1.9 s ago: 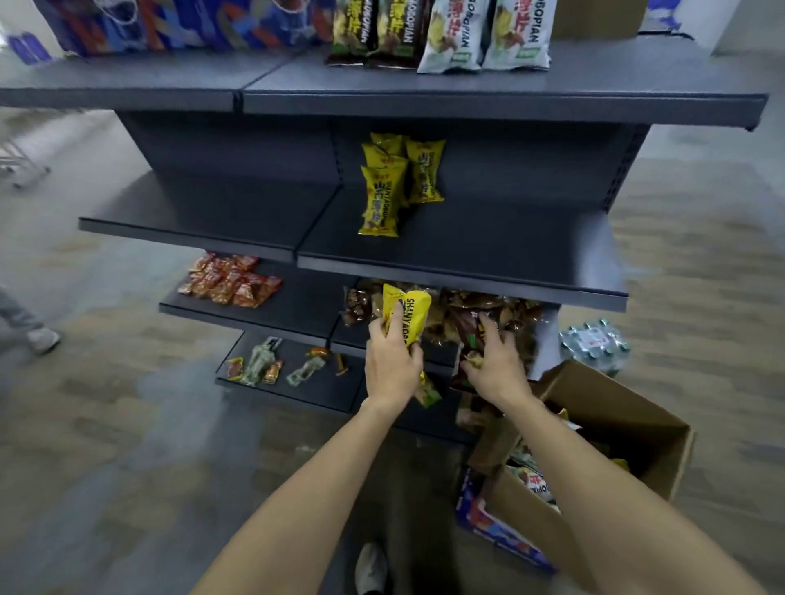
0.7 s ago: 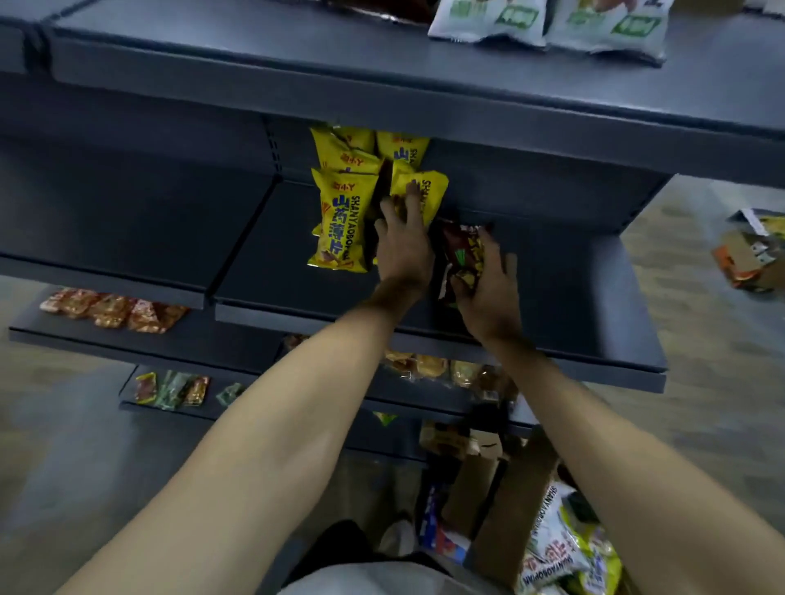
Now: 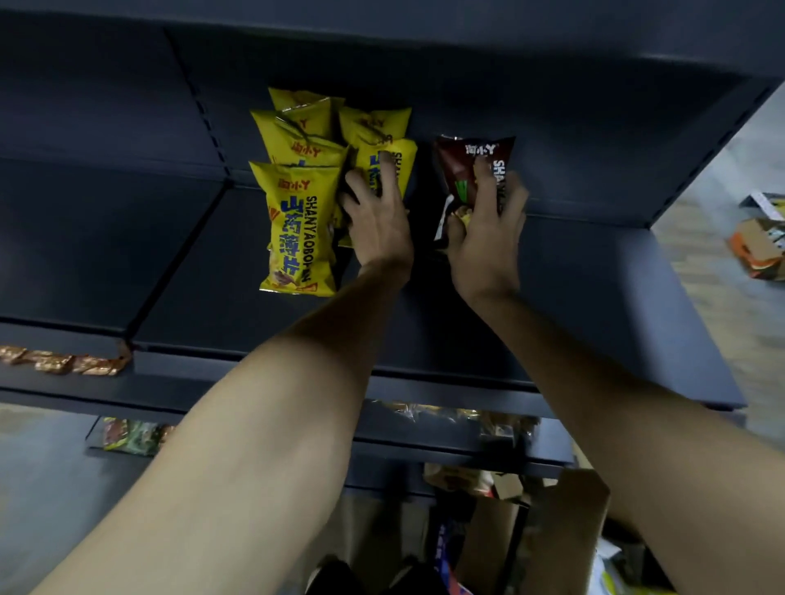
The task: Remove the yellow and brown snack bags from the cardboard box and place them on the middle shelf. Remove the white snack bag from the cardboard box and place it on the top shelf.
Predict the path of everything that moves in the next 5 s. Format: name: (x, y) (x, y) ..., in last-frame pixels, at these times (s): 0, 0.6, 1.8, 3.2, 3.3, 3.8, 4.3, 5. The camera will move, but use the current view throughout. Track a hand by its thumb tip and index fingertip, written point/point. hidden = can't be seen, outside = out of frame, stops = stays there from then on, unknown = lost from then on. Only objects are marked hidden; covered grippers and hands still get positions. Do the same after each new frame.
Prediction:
yellow snack bag: (383, 178) (382, 176) (377, 204) stops
brown snack bag: (472, 184) (474, 229) (171, 228) outside outside outside stops
left hand: (380, 210)/(373, 156) (408, 231)/(388, 183) outside outside outside outside (540, 436)/(640, 364) outside
right hand: (462, 218)/(482, 158) (467, 262)/(488, 205) (151, 297)/(156, 89) outside outside outside outside outside

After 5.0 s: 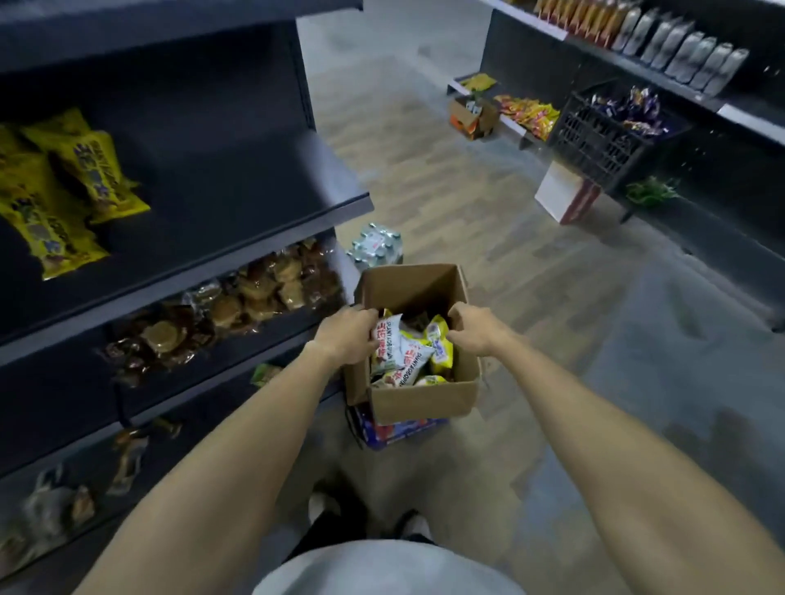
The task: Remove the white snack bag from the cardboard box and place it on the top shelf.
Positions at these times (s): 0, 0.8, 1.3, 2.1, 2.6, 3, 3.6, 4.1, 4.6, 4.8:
white snack bag: (386, 341) (383, 320) (384, 326) (386, 326) (396, 297) (392, 273) (323, 262) outside outside outside
white snack bag: (411, 362) (411, 362) (412, 354) (410, 356) (420, 345) (431, 292) (379, 247) outside outside outside
left hand: (376, 333)/(371, 328) (401, 348)/(396, 339) (392, 351)/(390, 344) (397, 329)/(384, 314) (399, 303)/(390, 280) (398, 283)/(386, 256) (333, 269)/(304, 237) outside outside outside
right hand: (448, 331)/(453, 318) (410, 362)/(411, 357) (397, 365)/(409, 346) (394, 357)/(409, 336) (399, 345)/(403, 322) (426, 303)/(428, 270) (379, 272)/(380, 226) outside outside outside

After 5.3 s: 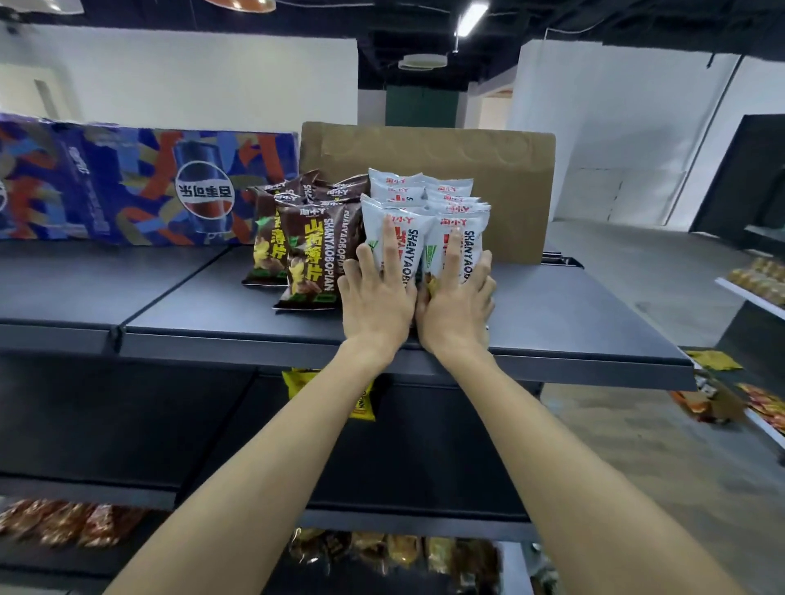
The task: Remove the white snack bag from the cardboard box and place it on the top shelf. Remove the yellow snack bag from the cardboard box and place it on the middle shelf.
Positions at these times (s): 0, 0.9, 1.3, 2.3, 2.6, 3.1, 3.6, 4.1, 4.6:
white snack bag: (395, 252) (385, 273) stops
white snack bag: (454, 252) (454, 274) stops
left hand: (409, 278)/(379, 223) (495, 441)/(491, 389) outside/(602, 580) outside outside outside outside outside outside
right hand: (428, 278)/(461, 235) (525, 430)/(543, 376) outside/(705, 570) outside outside outside outside outside outside

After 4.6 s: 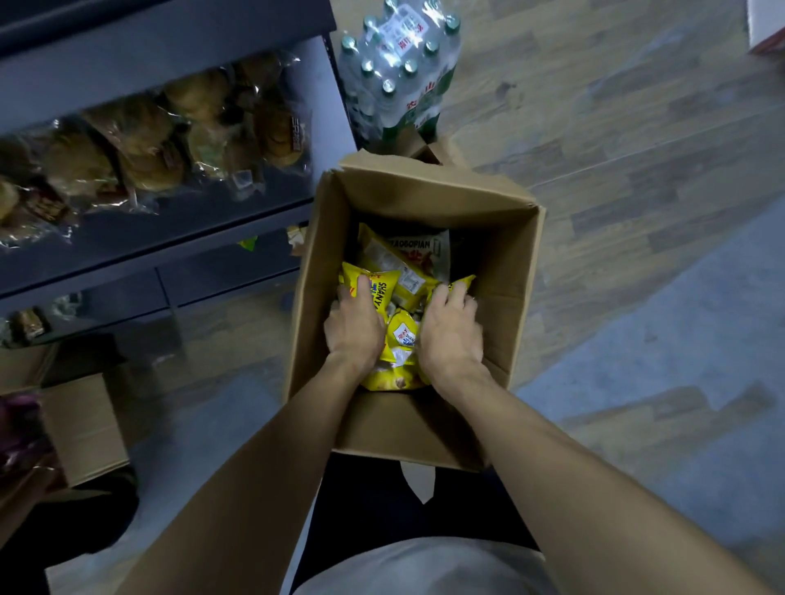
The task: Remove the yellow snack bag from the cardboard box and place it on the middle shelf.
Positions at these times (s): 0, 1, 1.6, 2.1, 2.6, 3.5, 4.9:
yellow snack bag: (369, 298) (378, 297) (393, 371) outside hidden hidden hidden
yellow snack bag: (451, 301) (448, 313) (477, 323) (353, 481) outside hidden hidden
left hand: (373, 310)/(363, 287) (385, 322)/(370, 260) (410, 372)/(377, 281) outside outside unknown
right hand: (432, 326)/(443, 295) (415, 341)/(453, 286) (442, 381)/(501, 316) (334, 566)/(369, 501) outside unknown

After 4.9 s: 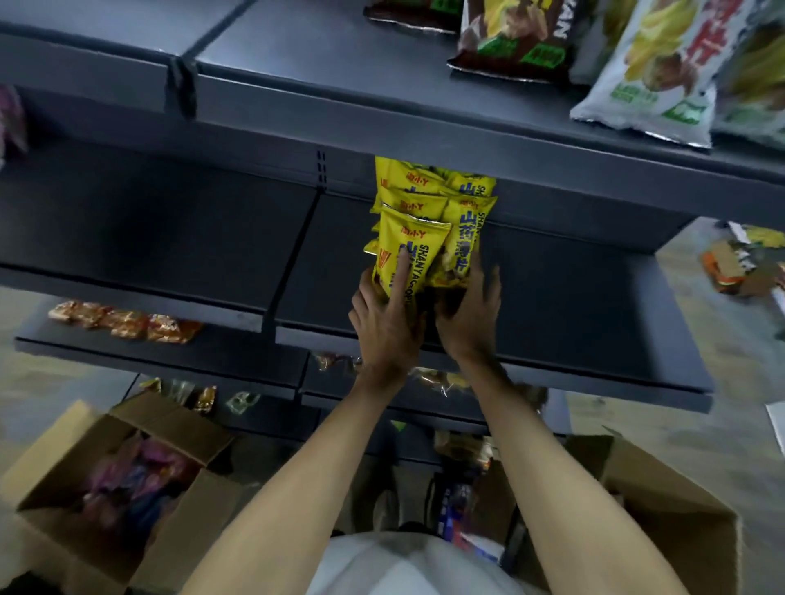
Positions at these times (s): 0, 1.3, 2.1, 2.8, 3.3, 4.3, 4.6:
yellow snack bag: (406, 254) (417, 283) stops
yellow snack bag: (460, 240) (475, 256) stops
yellow snack bag: (564, 541) (564, 541) (564, 541) (552, 518) (535, 504) (560, 528) (552, 526)
left hand: (427, 302)/(398, 252) (629, 579)/(629, 546) outside (587, 535)/(563, 508) (548, 517)/(542, 488) (566, 533)/(567, 514) (571, 553)/(558, 514)
right hand: (439, 297)/(476, 252) outside/(751, 587) outside (631, 555)/(624, 541) (596, 518)/(588, 503) (621, 495)/(622, 500) (582, 529)/(573, 488)

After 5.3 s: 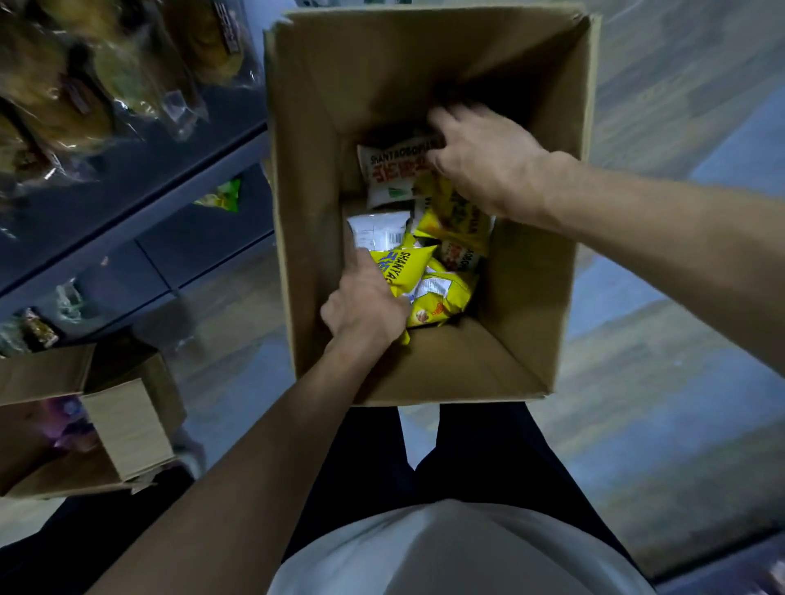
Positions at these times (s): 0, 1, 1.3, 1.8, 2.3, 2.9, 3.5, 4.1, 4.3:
yellow snack bag: (397, 276) (376, 236) (376, 229) (348, 224) (130, 540) hidden hidden hidden hidden
yellow snack bag: (454, 211) (462, 197) (470, 210) (483, 216) (396, 482) hidden hidden hidden hidden
left hand: (403, 291)/(365, 259) (405, 255)/(366, 214) (390, 266)/(363, 210) (385, 260)/(328, 152) (298, 506)/(81, 421) unknown
right hand: (456, 160)/(443, 146) (419, 228)/(448, 176) (447, 222)/(452, 169) (449, 301)/(526, 144) (365, 528)/(444, 362) unknown

